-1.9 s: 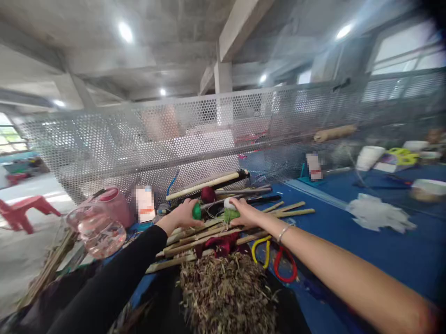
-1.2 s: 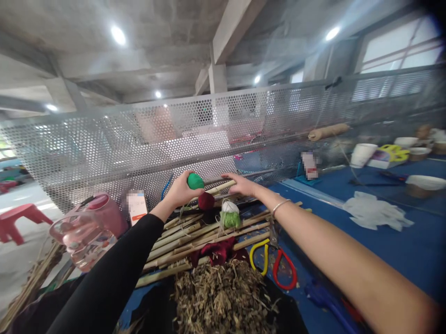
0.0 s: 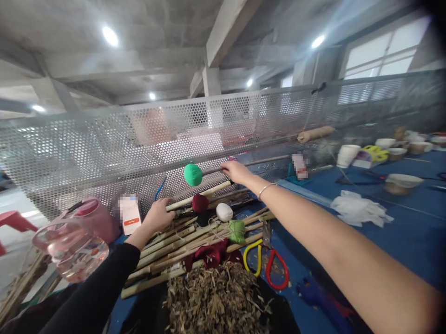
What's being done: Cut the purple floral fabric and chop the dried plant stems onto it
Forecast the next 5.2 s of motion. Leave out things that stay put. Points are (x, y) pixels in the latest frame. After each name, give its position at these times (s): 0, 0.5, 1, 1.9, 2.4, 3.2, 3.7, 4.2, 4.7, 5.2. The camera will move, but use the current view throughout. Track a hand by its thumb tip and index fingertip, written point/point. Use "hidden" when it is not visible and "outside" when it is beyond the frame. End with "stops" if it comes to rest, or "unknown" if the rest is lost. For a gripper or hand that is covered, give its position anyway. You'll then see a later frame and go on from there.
bright green yarn ball on a rod: (193, 174) (195, 184) stops
olive green yarn ball: (237, 231) (237, 231) (237, 231) (237, 231) (222, 217) (186, 209) stops
dark red cloth: (208, 254) (208, 254) (201, 256) (187, 225) (168, 236) (142, 251) (136, 239) (133, 264) stops
red and yellow scissors: (266, 258) (266, 258) (266, 258) (266, 258) (266, 258) (266, 258) (266, 258) (258, 255) (269, 261) outside
blue hot glue gun: (321, 299) (321, 299) (321, 299) (321, 299) (321, 299) hidden hidden hidden hidden (345, 316)
bunch of bamboo sticks: (192, 241) (192, 241) (185, 246) (185, 252) (185, 252) (190, 247) (191, 243) (205, 262) stops
left hand: (174, 212)/(175, 202) (197, 213)/(196, 205) (152, 301)/(161, 283) (190, 223)/(182, 206) unknown
right hand: (222, 170)/(222, 172) (220, 185)/(217, 181) (218, 254)/(217, 253) (188, 207)/(185, 205) (224, 228)/(217, 215) (214, 230)/(193, 218) (225, 232)/(206, 222) (264, 262)/(270, 254) (265, 258)/(272, 264) outside

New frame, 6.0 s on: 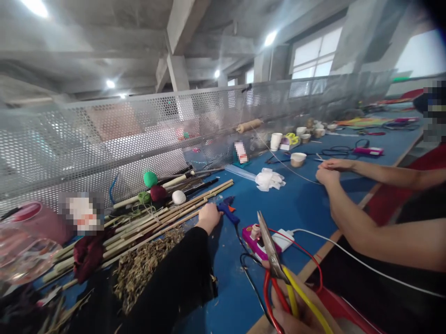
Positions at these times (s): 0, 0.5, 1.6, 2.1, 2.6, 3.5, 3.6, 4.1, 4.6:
red and yellow scissors: (280, 278) (190, 235) (138, 258) (153, 237) (124, 304) (196, 318) (197, 326) outside outside
black fabric sheet: (146, 283) (152, 294) (157, 276) (160, 267) (159, 274) (148, 286) stops
left hand: (222, 211)/(215, 211) (98, 274)/(102, 272) unknown
right hand: (271, 310)/(266, 266) (194, 236)/(186, 222) (129, 268)/(138, 245) (142, 246)/(152, 228) (96, 305)/(115, 287) (177, 297)/(183, 312) (177, 300)/(181, 313) (161, 327)/outside (158, 313)/outside

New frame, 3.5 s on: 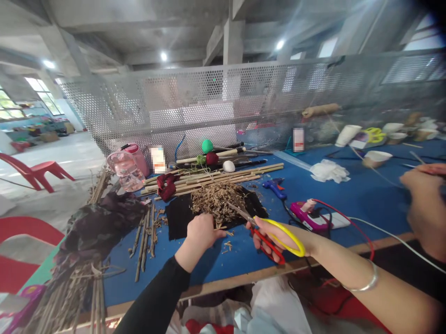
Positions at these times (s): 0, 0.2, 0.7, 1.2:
red and yellow scissors: (265, 233) (266, 236) (255, 243) (256, 238)
left hand: (219, 225)/(211, 223) (215, 221)/(211, 226) (199, 207)/(196, 217) unknown
right hand: (253, 217)/(248, 231) (253, 218)/(248, 230) (244, 226)/(244, 253) (241, 219)/(238, 235)

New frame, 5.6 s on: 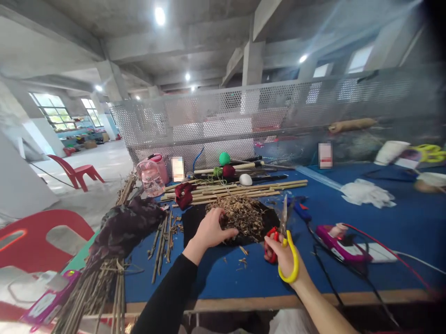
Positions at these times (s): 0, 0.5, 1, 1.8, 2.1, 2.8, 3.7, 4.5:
red and yellow scissors: hidden (271, 255) (247, 240) stops
left hand: (235, 230)/(227, 215) (222, 234)/(210, 206) (214, 222)/(216, 217) (215, 218)/(215, 214) (214, 217)/(214, 218) (217, 220)/(217, 220) (219, 219)/(219, 219) (215, 217)/(217, 217)

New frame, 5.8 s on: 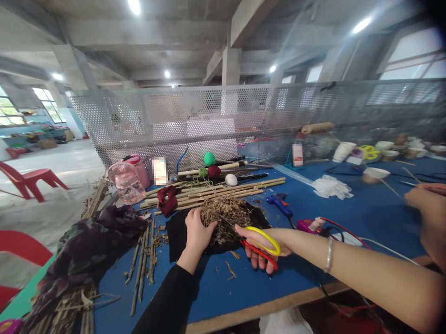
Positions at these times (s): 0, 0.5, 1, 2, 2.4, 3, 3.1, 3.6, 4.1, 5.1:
red and yellow scissors: (252, 243) (237, 237) (245, 239) (277, 233) (284, 233) (291, 234) (291, 232) (282, 242) (305, 252) (265, 245)
left hand: (213, 222)/(205, 209) (208, 225)/(208, 221) (205, 223)/(205, 215) (223, 193)/(223, 195) (240, 206)/(241, 204) (241, 207)/(241, 203) (240, 202)/(241, 202) (206, 209)/(208, 211) (243, 233)/(248, 228) (217, 223)/(222, 223)
right hand: (236, 222)/(248, 257) (221, 229)/(236, 244) (228, 224)/(242, 251) (265, 221)/(267, 243) (272, 219)/(272, 243) (278, 216)/(282, 242) (279, 216)/(282, 241) (268, 220)/(273, 248) (289, 228)/(294, 266) unknown

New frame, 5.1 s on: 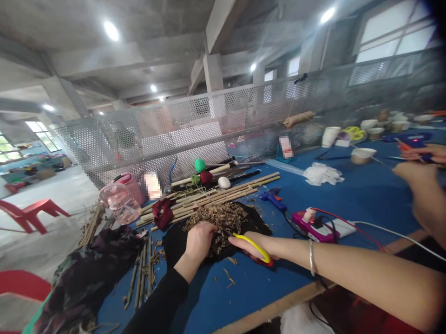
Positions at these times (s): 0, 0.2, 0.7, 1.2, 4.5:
red and yellow scissors: (258, 248) (252, 247) (247, 248) (254, 248) (239, 212)
left hand: (212, 232)/(217, 231) (209, 226)/(210, 223) (213, 231)/(221, 231) (206, 232)/(215, 227) (194, 219)/(201, 218)

